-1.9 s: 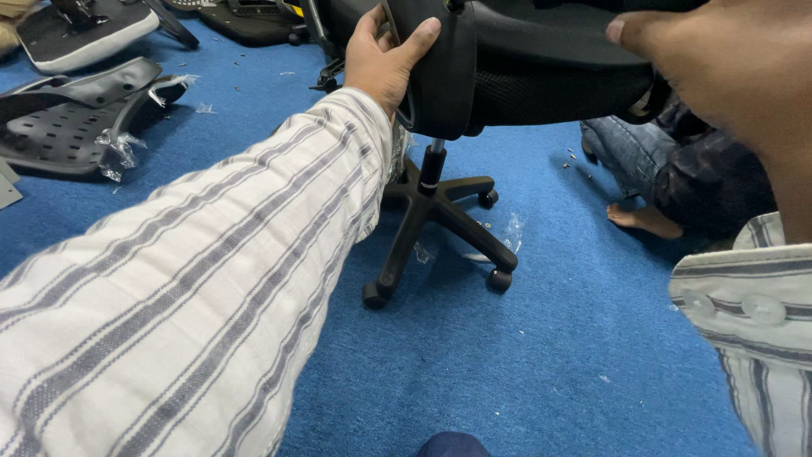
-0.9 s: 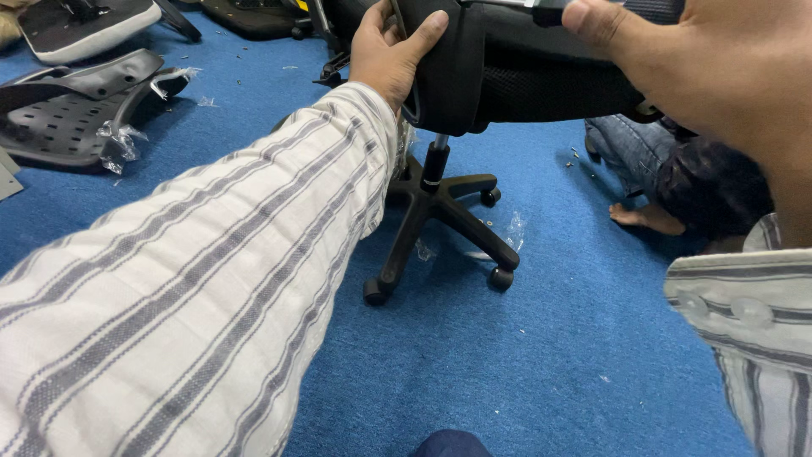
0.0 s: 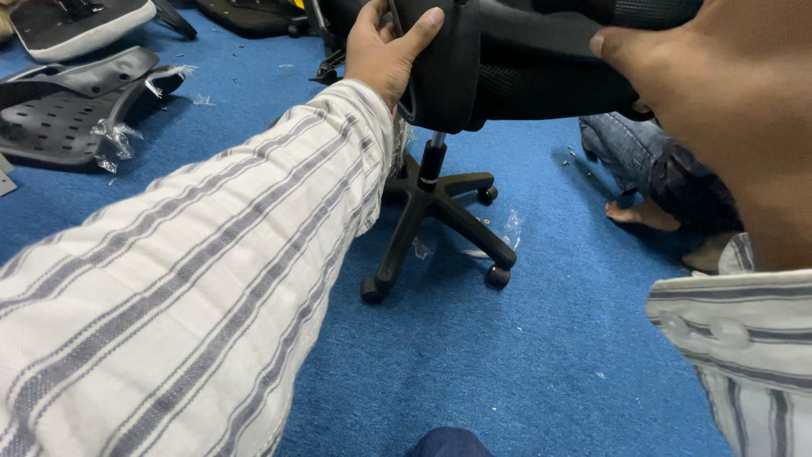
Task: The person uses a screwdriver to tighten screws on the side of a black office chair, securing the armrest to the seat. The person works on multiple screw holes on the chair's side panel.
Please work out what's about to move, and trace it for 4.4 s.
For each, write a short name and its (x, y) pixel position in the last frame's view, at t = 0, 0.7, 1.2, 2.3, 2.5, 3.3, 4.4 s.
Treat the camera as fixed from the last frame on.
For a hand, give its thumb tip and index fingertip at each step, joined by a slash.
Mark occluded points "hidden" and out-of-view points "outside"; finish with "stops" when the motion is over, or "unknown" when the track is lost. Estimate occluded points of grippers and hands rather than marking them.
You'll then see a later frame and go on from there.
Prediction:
black-handled flathead screwdriver: (577, 11) outside (575, 21) (565, 132) (568, 165) (577, 109) (602, 102)
brass screw: hidden outside outside (458, 34) (452, 66) (455, 29) (460, 39)
left hand: (437, 21)/outside (437, 21)/outside (431, 24)/outside (443, 38)/(400, 24) (440, 41)/(397, 22) (440, 46)/(398, 27) (446, 45)/(402, 26)
right hand: (618, 33)/(646, 70) (623, 2)/(644, 66) (602, 62)/(626, 5) (591, 138)/(580, 119) (599, 208)/(616, 159) (599, 152)/(625, 91) (623, 145)/(647, 89)

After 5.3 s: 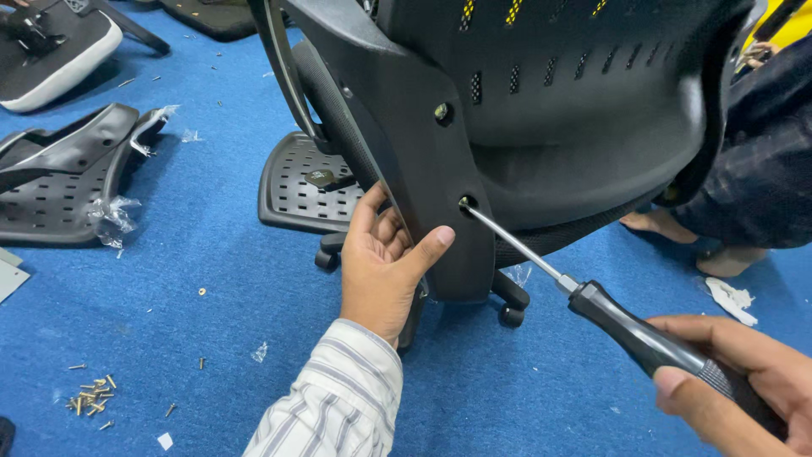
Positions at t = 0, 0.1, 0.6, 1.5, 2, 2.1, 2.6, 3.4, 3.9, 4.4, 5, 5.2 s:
black-handled flathead screwdriver: (606, 314) (609, 311) (609, 307) (624, 297) (616, 305) (629, 287) (625, 291) (624, 293) (589, 336) (597, 344) (587, 352) (587, 365)
brass screw: (464, 202) (464, 201) (465, 203) (467, 200) (466, 204) (465, 203) (464, 203) (466, 201) (468, 206) (472, 212) (472, 219) (476, 226)
left hand: (450, 235)/(401, 177) (451, 234)/(400, 177) (453, 235)/(402, 178) (454, 233)/(402, 177) (453, 233)/(401, 179) (453, 234)/(402, 178) (453, 234)/(401, 178) (454, 232)/(403, 177) (453, 232)/(401, 179) (455, 233)/(402, 179) (469, 242)/(403, 182) (473, 235)/(400, 181)
right hand: (650, 378)/(660, 340) (655, 378)/(669, 328) (644, 382)/(659, 324) (653, 365)/(684, 281) (725, 374)/(709, 316) (717, 376)/(730, 304) (684, 369)/(719, 288) (681, 377)/(694, 300) (638, 406)/(625, 369) (664, 415)/(625, 383) (653, 412)/(605, 387) (650, 422)/(605, 395)

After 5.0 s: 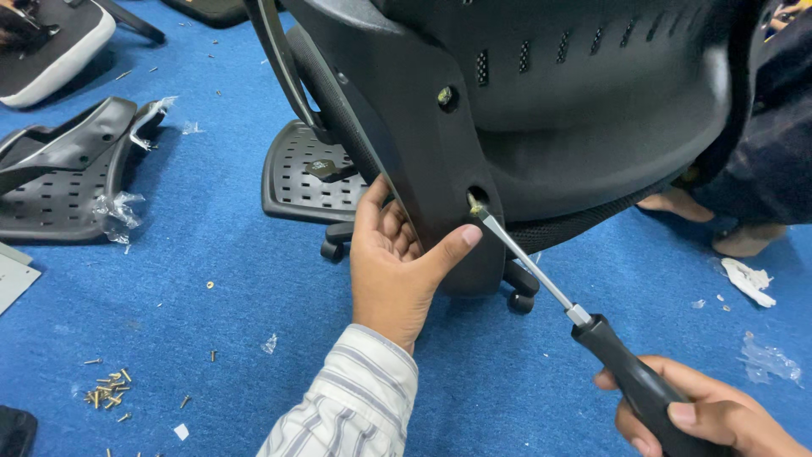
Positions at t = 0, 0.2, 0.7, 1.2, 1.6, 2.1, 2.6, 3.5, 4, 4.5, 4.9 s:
black-handled flathead screwdriver: (599, 340) (599, 352) (611, 354) (616, 361) (614, 363) (649, 365) (607, 231) (602, 208) (594, 222) (591, 229) (607, 234)
brass screw: (477, 206) (482, 213) (490, 215) (491, 226) (494, 226) (446, 411) hidden hidden hidden hidden hidden
left hand: (475, 234)/(403, 170) (480, 227)/(399, 168) (486, 230)/(376, 159) (485, 230)/(378, 159) (483, 231)/(377, 162) (479, 230)/(382, 160) (480, 228)/(384, 158) (480, 229)/(388, 157) stops
right hand: (668, 402)/(617, 375) (664, 412)/(616, 383) (675, 412)/(630, 388) (686, 422)/(636, 395) (681, 426)/(639, 395) (719, 420)/(667, 395) (696, 297)/(641, 268) (704, 269)/(668, 234) (640, 313)/(665, 240) (625, 322)/(646, 258) (659, 306)/(648, 282)

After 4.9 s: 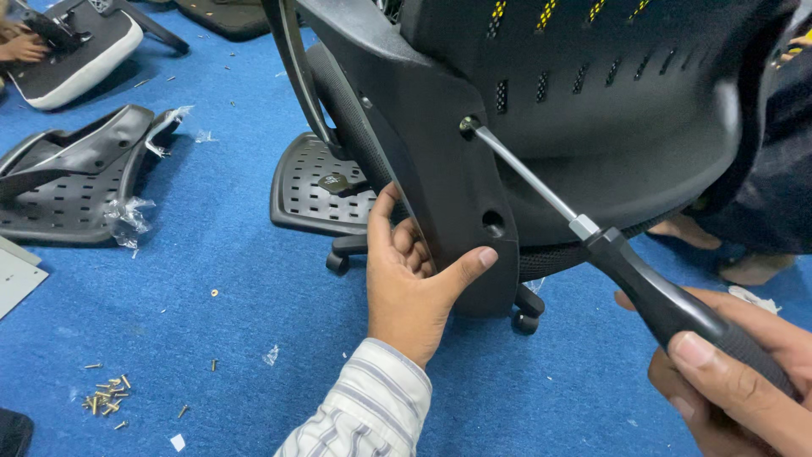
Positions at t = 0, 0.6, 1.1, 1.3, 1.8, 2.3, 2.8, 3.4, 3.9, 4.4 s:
black-handled flathead screwdriver: (614, 258) (607, 257) (605, 254) (607, 254) (612, 248) (606, 255) (609, 250) (608, 251) (607, 250) (592, 251)
right hand: (665, 332)/(654, 308) (689, 324)/(643, 317) (712, 306)/(615, 324) (712, 301)/(632, 295) (737, 303)/(657, 307) (719, 307)/(629, 301) (719, 304)/(633, 301) (718, 300)/(618, 283) (734, 303)/(640, 306) (711, 300)/(608, 286)

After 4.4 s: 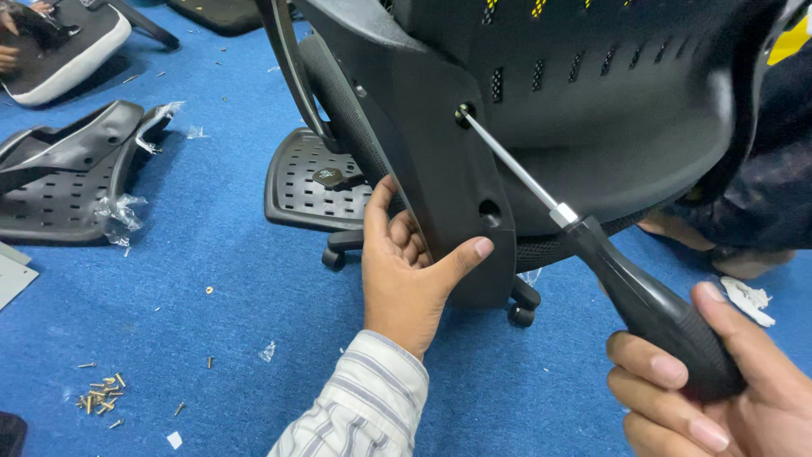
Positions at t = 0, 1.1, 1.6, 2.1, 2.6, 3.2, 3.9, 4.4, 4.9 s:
black-handled flathead screwdriver: (590, 241) (623, 217) (601, 236) (598, 232) (593, 236) (606, 255) (634, 232) (633, 227) (627, 261)
brass screw: (462, 113) (464, 110) (465, 108) (457, 113) (452, 121) (455, 141) stops
left hand: (490, 246)/(401, 171) (491, 248)/(403, 172) (491, 244)/(403, 169) (487, 245)/(398, 173) (470, 229)/(403, 173) (433, 151)/(395, 121) (434, 146)/(399, 110) (433, 148)/(395, 115) (434, 146)/(393, 115)
right hand: (710, 289)/(606, 277) (759, 271)/(732, 243) (729, 294)/(653, 284) (729, 292)/(644, 284) (734, 290)/(661, 293) (758, 304)/(675, 295) (732, 299)/(745, 259) (724, 290)/(742, 219) (667, 321)/(720, 260)

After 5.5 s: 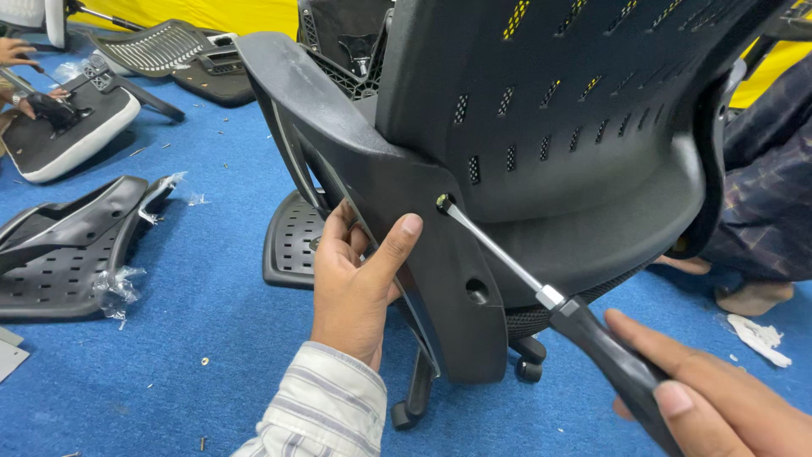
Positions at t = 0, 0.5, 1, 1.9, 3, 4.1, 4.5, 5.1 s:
black-handled flathead screwdriver: (577, 324) (599, 316) (583, 322) (573, 317) (582, 321) (587, 323) (568, 330) (592, 312)
right hand: (651, 368)/(635, 326) (626, 378)/(645, 301) (627, 370)/(627, 343) (627, 395)/(621, 324) (622, 396)/(641, 326) (627, 384)/(634, 313) (601, 386)/(624, 314) (624, 380)/(652, 309)

